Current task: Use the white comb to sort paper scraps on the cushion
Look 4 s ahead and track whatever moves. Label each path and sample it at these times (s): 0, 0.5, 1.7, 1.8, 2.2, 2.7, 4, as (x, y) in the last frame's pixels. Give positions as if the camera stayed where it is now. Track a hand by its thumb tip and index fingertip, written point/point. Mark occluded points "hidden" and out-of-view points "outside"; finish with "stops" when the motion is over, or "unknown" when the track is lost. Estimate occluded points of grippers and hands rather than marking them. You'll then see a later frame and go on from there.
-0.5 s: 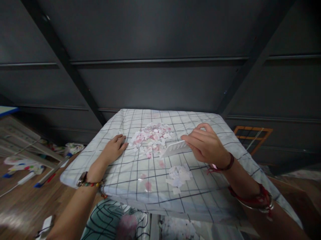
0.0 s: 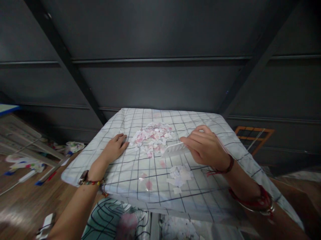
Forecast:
white plastic comb: (177, 149) (182, 150) (187, 190) (184, 192) (178, 190) (175, 181) (177, 144)
right hand: (188, 142)/(180, 145) (198, 146)/(189, 149) (187, 163)/(186, 171) (182, 165)/(179, 170) (174, 166)/(168, 166) (178, 158)/(166, 150) (192, 135)/(179, 140)

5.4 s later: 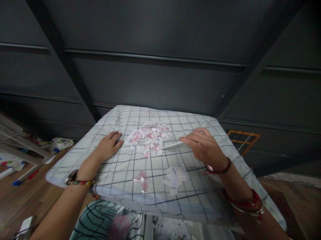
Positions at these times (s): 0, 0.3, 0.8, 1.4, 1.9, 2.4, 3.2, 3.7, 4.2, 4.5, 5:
white plastic comb: (175, 145) (175, 142) (174, 139) (178, 141) (179, 144) (182, 146) (181, 150) (185, 148) (180, 150) (179, 151) (171, 156)
white paper scrap: hidden hidden (161, 151) (161, 151) (161, 151) (161, 159) (162, 159) (161, 159) (159, 160) stops
right hand: (192, 140)/(177, 143) (193, 139)/(178, 142) (191, 136)/(179, 137) (195, 138)/(182, 140) (195, 140)/(182, 142) (200, 140)/(184, 141) (198, 145)/(183, 146) (202, 144)/(188, 145) (198, 146)/(183, 147) (197, 146)/(182, 148) (189, 150)/(175, 152)

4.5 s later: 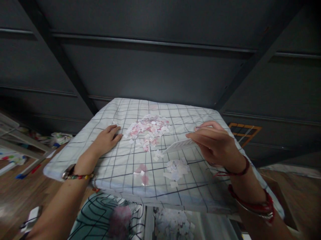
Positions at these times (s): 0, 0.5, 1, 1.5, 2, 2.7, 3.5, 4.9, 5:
white plastic comb: (180, 145) (171, 150) (170, 151) (175, 144) (174, 150) (176, 150) (174, 156) (175, 140) (174, 140)
right hand: (198, 139)/(183, 141) (191, 143)/(175, 145) (188, 145)/(173, 149) (196, 140)/(181, 143) (193, 145)/(177, 148) (193, 147)/(177, 149) (189, 152)/(173, 156) (192, 133)/(181, 140) (192, 134)/(181, 140)

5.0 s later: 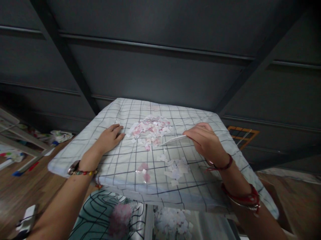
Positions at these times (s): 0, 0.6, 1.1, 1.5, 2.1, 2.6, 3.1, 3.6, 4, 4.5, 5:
white plastic comb: (177, 139) (175, 147) (181, 144) (166, 133) (159, 142) (158, 146) (158, 144) (158, 142) (160, 142) (160, 141) (159, 137)
right hand: (194, 134)/(184, 140) (192, 140)/(182, 145) (194, 135)/(185, 141) (181, 126)/(168, 130) (176, 137)/(165, 143) (172, 139)/(164, 145) (173, 137)/(163, 144) (174, 137)/(164, 142) (175, 138)/(166, 143) (174, 138)/(166, 142) (174, 134)/(166, 137)

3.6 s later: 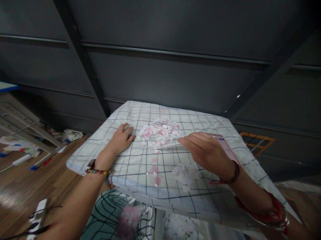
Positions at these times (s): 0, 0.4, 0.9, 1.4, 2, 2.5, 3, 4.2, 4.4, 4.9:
white plastic comb: (173, 145) (174, 145) (174, 144) (173, 140) (173, 142) (168, 141) (169, 141) (178, 148) (178, 152) (181, 158)
right hand: (189, 141)/(178, 145) (190, 142)/(180, 147) (190, 142)/(180, 145) (189, 138)/(179, 140) (190, 140)/(179, 143) (183, 140)/(175, 144) (186, 139)/(177, 142) (196, 146)/(185, 149) (198, 149)/(186, 152) (202, 156)/(187, 161)

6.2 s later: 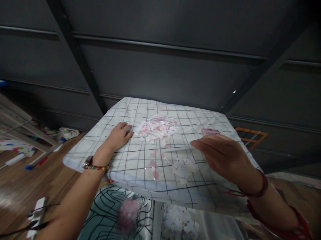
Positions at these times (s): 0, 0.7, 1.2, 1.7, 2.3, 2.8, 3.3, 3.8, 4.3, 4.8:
white plastic comb: (181, 149) (186, 157) (180, 145) (177, 145) (173, 144) (171, 147) (176, 143) (187, 149) (178, 155) (179, 140)
right hand: (206, 145)/(190, 149) (208, 150)/(196, 160) (203, 141)/(191, 144) (195, 142)/(183, 146) (194, 141)/(181, 147) (193, 143)/(180, 150) (198, 141)/(185, 144) (207, 147)/(195, 152) (200, 150)/(185, 153) (200, 139)/(187, 141)

